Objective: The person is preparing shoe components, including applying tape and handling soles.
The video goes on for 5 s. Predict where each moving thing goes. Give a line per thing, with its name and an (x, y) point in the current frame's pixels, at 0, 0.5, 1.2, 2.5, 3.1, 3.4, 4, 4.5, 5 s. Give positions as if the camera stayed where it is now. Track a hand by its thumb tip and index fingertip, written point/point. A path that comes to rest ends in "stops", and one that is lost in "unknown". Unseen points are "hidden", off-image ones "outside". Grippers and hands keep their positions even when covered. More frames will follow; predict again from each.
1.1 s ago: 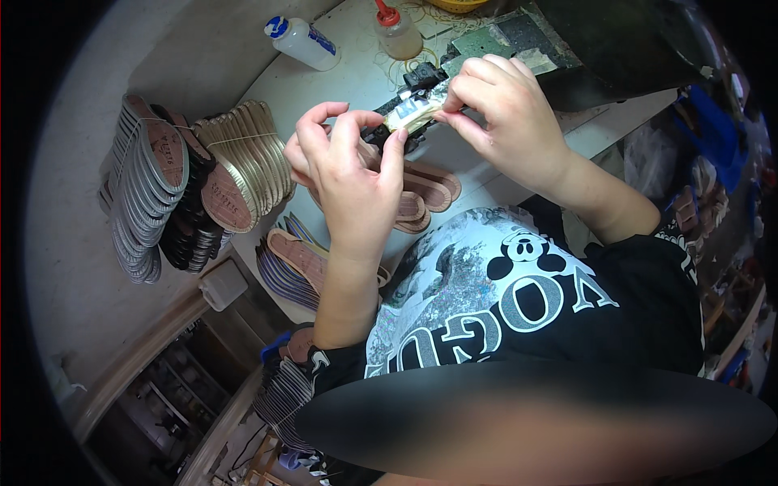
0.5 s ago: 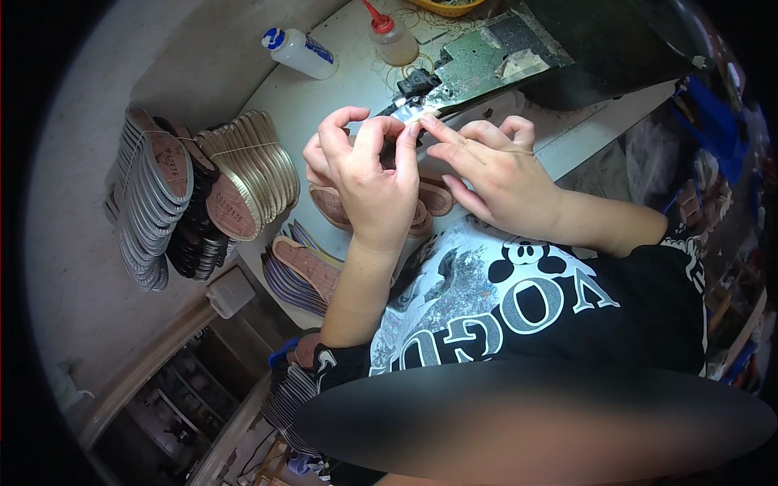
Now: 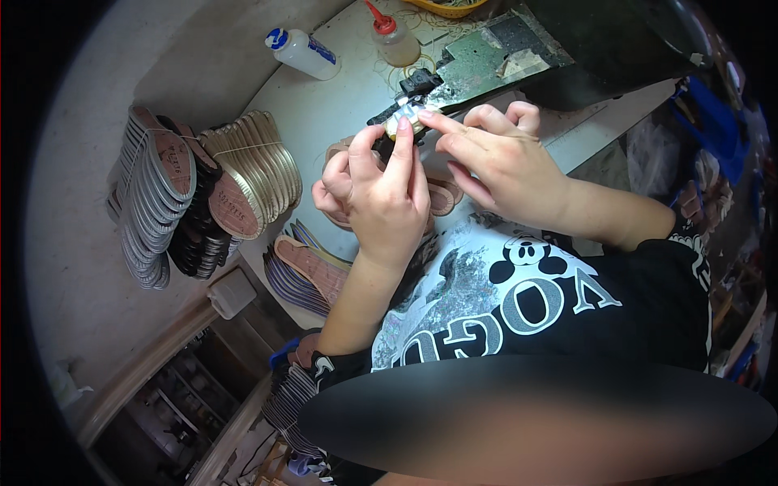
beige insole with pinkish-brown underside: (312, 266) (312, 266) (312, 266) (312, 266) (331, 263) (327, 257) (354, 253) (372, 252) (369, 246)
left hand: (412, 156)/(410, 128) (419, 161)/(406, 129) (414, 155)/(399, 118) (370, 223)/(340, 192) (338, 253)/(311, 258) (338, 252)/(320, 257) (373, 260)/(356, 219) (371, 250)/(371, 211) (373, 244)/(368, 202)
right hand: (458, 170)/(441, 147) (461, 171)/(450, 151) (464, 171)/(449, 151) (666, 440)/(704, 404) (627, 485)/(641, 469) outside/(649, 468) (645, 447)/(671, 422) (649, 417)/(671, 402) (657, 422)/(678, 404)

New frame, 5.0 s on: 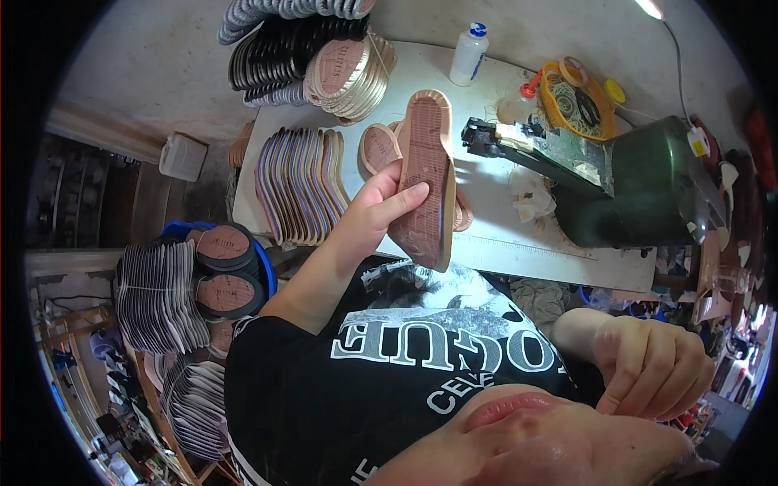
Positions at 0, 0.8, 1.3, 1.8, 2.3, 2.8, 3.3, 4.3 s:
beige insole with pinkish-brown underside: (427, 180) (417, 184) (458, 170) (437, 165) (449, 115) (432, 127) (389, 132) (393, 124)
left hand: (421, 186)/(434, 162) (405, 199)/(413, 169) (441, 205)/(441, 170) (415, 185)/(443, 165) (403, 144)/(374, 124) (405, 127)/(434, 140) (358, 120)/(411, 125) (381, 125)/(404, 131)
right hand: (638, 427)/(656, 410) (622, 222)/(623, 198) (574, 237)/(591, 198) (494, 225)/(475, 210) (480, 208)/(483, 197) (457, 205)/(440, 200) (420, 233)/(431, 221) (443, 221)/(438, 208)

